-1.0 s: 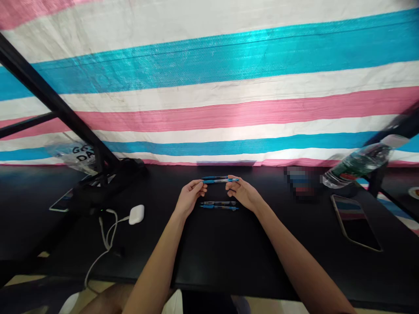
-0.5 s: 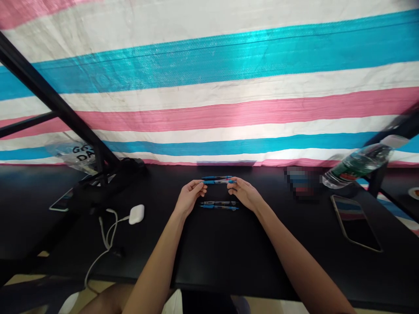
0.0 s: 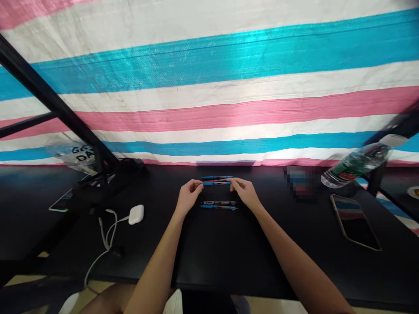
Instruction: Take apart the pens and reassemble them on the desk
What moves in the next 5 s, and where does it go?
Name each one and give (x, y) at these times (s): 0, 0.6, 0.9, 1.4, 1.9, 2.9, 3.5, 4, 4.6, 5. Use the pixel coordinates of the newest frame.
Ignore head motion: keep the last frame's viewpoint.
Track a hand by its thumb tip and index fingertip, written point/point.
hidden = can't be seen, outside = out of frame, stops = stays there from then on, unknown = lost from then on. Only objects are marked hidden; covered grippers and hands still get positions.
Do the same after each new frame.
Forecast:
black pen: (218, 202) (218, 202) (218, 202) (218, 202) (216, 200) (217, 190) (217, 186) stops
left hand: (203, 185)/(204, 185) (201, 189)/(205, 189) (202, 189)/(205, 185) (201, 187)/(205, 185) (212, 193)/(212, 198) (211, 191)/(212, 188) (206, 184)/(206, 194) (207, 185)/(208, 184) (207, 184)/(208, 190) (207, 184)/(208, 189)
right hand: (232, 181)/(226, 181) (231, 186)/(231, 187) (233, 183)/(230, 183) (228, 187)/(226, 191) (219, 196)/(222, 200) (224, 189)/(222, 191) (227, 186)/(224, 185) (228, 184)/(226, 183) stops

